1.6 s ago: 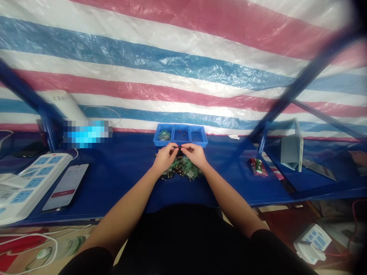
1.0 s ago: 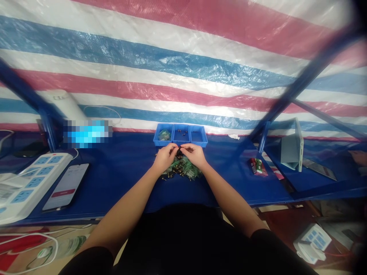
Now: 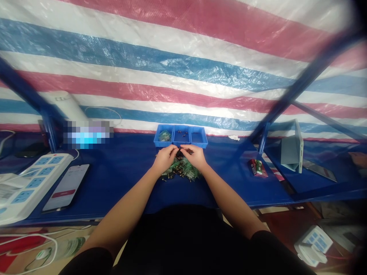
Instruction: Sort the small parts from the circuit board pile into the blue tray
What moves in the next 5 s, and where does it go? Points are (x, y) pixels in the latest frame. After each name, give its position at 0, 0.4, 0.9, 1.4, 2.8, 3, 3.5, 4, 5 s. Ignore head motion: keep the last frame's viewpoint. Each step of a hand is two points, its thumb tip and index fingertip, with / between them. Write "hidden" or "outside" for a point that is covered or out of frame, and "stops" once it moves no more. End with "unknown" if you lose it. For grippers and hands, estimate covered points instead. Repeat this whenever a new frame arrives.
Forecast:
small black component: (179, 148) (180, 148) (179, 148) (179, 149) (195, 149) (195, 148) hidden hidden hidden
right hand: (183, 150)/(181, 146) (183, 149)/(182, 146) (182, 150)/(181, 147) (181, 151)/(180, 148) (196, 149)/(197, 151) (196, 150)/(197, 151) (186, 150)/(186, 151) (182, 152)/(181, 153) (182, 152)/(181, 147)

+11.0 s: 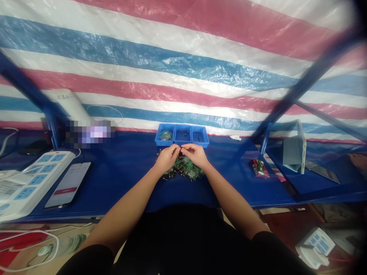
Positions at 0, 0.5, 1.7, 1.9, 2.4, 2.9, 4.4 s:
left hand: (180, 149)/(181, 151) (180, 150)/(182, 148) (180, 150)/(181, 148) (180, 150)/(182, 147) (180, 150)/(181, 148) (180, 150)/(181, 148) (180, 161)/(184, 154)
right hand: (182, 151)/(182, 147) (182, 152)/(181, 148) (183, 150)/(182, 147) (184, 150)/(182, 146) (184, 149)/(182, 147) (186, 147)/(184, 145) (185, 156)/(182, 156)

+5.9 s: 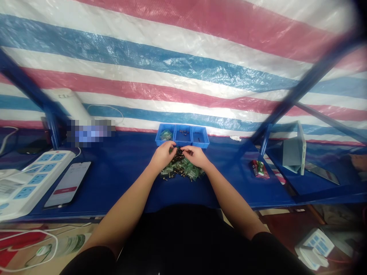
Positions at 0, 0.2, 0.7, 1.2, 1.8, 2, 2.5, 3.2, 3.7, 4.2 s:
small green circuit board: (173, 148) (176, 148) (182, 147) stops
right hand: (184, 153)/(181, 149) (183, 152)/(181, 147) (186, 147)/(186, 143) (187, 146)/(187, 147) (186, 147)/(186, 148) (186, 147)/(186, 148) (188, 145)/(185, 144) (186, 148)/(185, 146) (187, 146)/(189, 142) (187, 145)/(187, 145)

